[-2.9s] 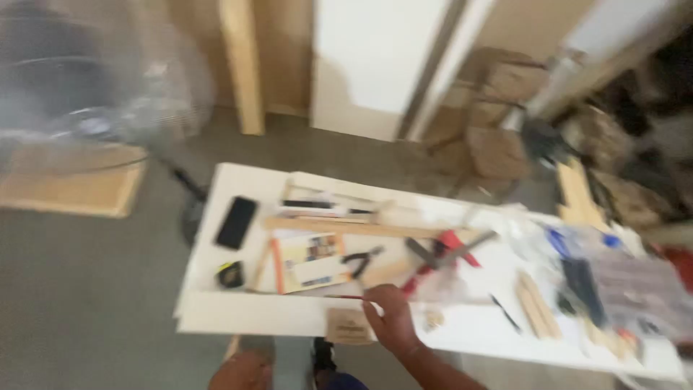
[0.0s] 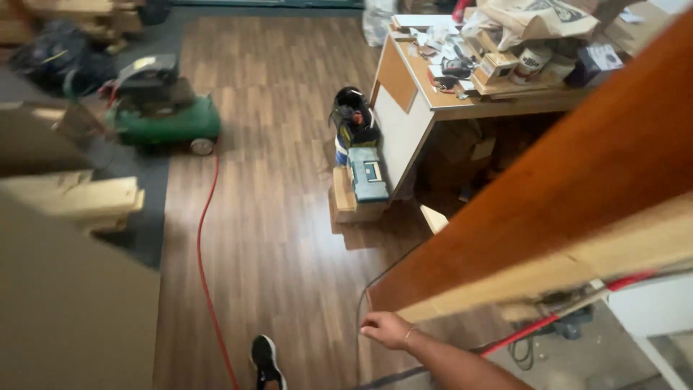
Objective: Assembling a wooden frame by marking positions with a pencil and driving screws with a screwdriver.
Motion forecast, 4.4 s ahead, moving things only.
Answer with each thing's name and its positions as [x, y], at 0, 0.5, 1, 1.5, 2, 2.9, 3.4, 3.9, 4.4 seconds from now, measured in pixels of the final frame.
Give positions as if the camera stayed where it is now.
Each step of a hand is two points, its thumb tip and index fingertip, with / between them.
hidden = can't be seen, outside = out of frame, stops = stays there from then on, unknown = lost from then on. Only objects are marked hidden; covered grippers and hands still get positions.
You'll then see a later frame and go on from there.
teal plastic toolbox with hinged lid: [368, 174] [368, 174] [368, 174] [368, 174] [364, 173] [370, 158] [372, 166] stops

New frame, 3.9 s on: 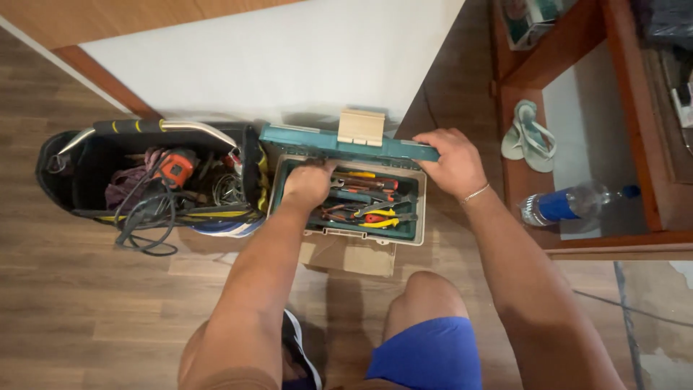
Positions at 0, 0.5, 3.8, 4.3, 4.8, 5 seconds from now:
thin yellow screwdriver: [355, 174] hidden hidden outside outside outside
left hand: [326, 180]/[330, 173] [367, 180]/[366, 186] unknown

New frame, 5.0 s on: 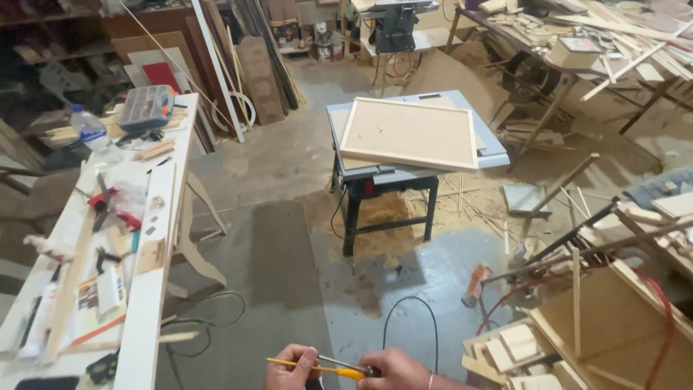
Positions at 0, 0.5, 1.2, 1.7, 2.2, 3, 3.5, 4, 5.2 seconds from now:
thin yellow screwdriver: [325, 369] [349, 202] [383, 157] [379, 136] [389, 141] [377, 134] [351, 135] [350, 135] [369, 140]
steel screwdriver with brown handle: [352, 366] [379, 216] [421, 133] stops
left hand: [311, 347]/[316, 360] [318, 183]/[324, 191] [359, 151]/[362, 156] [367, 123]/[365, 129] [359, 137]/[357, 136] [353, 139]/[352, 136] [335, 137]/[334, 139] [342, 133]/[342, 136] [354, 140]/[352, 139]
right hand: [359, 384]/[363, 380] [367, 218]/[381, 218] [424, 135]/[428, 138] [387, 145]/[388, 147] [392, 145]/[394, 151] [373, 139]/[377, 146] [356, 139]/[359, 141] [356, 138]/[358, 141] [377, 140]/[380, 147]

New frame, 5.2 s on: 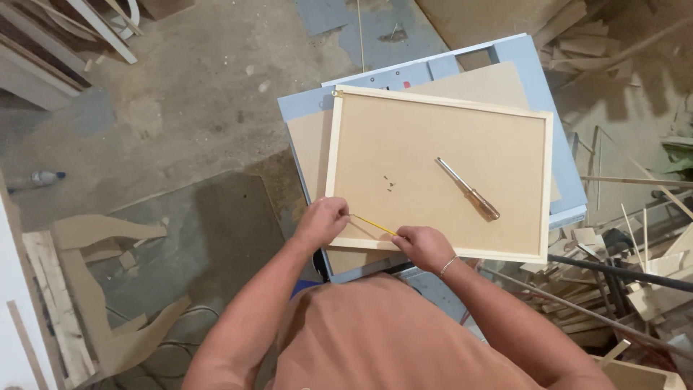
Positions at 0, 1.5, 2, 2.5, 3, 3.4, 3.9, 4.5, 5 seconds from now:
thin yellow screwdriver: [378, 226] [325, 249] stops
small brass hanger fitting: [348, 216] [326, 226] [325, 226] stops
left hand: [348, 219]/[345, 217] [315, 216]/[323, 223] [321, 225]/[322, 225] [320, 223]/[321, 225] [321, 225]/[320, 226] [319, 227]/[319, 228] [318, 219]/[320, 224] [320, 223]/[320, 226] [319, 224]/[317, 223]
right hand: [395, 239]/[398, 242] [348, 248]/[330, 231] stops

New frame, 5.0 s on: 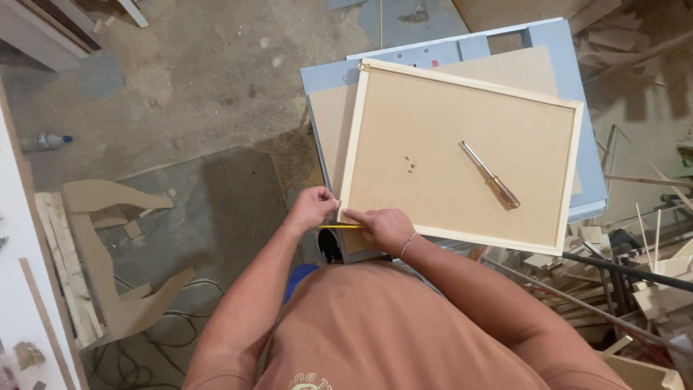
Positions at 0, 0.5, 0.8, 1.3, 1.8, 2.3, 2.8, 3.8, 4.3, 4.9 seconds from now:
thin yellow screwdriver: [342, 225] [379, 192] [366, 185] [364, 189] [364, 189] [363, 190] [362, 190] [362, 189] [378, 187] [399, 189]
small brass hanger fitting: [338, 203] [353, 203] [354, 200] [349, 204] [351, 204] [351, 204] [351, 203] [349, 204] [352, 204] [356, 202]
left hand: [337, 204]/[334, 202] [349, 206]/[352, 201] [349, 207]/[355, 202] [343, 201]/[339, 199] [346, 205]/[344, 203] [345, 205]/[343, 205] [346, 207]/[344, 205] [345, 207]/[343, 206] [343, 205]/[344, 204] [350, 203]/[352, 201]
right hand: [364, 228]/[347, 213] [370, 207]/[366, 206] [360, 206]/[356, 201] [362, 210]/[357, 205] [362, 210]/[358, 208] [362, 210]/[358, 207] [361, 211]/[357, 208] [361, 210]/[357, 207] [372, 208]/[368, 203] [398, 212]/[395, 211]

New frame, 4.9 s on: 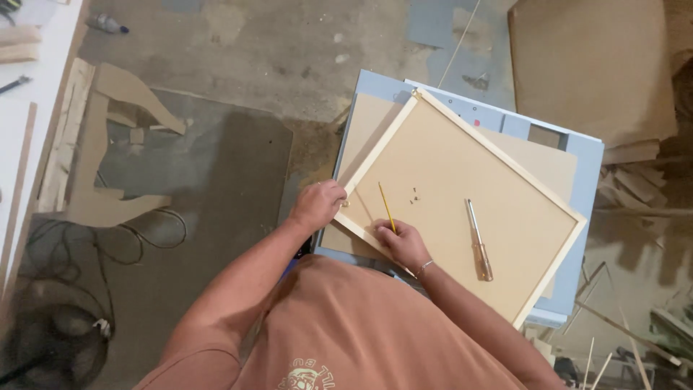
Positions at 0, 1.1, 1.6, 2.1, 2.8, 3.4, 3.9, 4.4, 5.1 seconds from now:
thin yellow screwdriver: [388, 210] [347, 228] [346, 225] [349, 228] stops
right hand: [377, 230]/[375, 228] [363, 226]/[348, 213] [358, 224]/[347, 210] [360, 225]/[349, 213] [360, 224]/[350, 218] [358, 224]/[346, 212] [357, 224]/[345, 210] [358, 227]/[348, 219] [359, 227]/[350, 219]

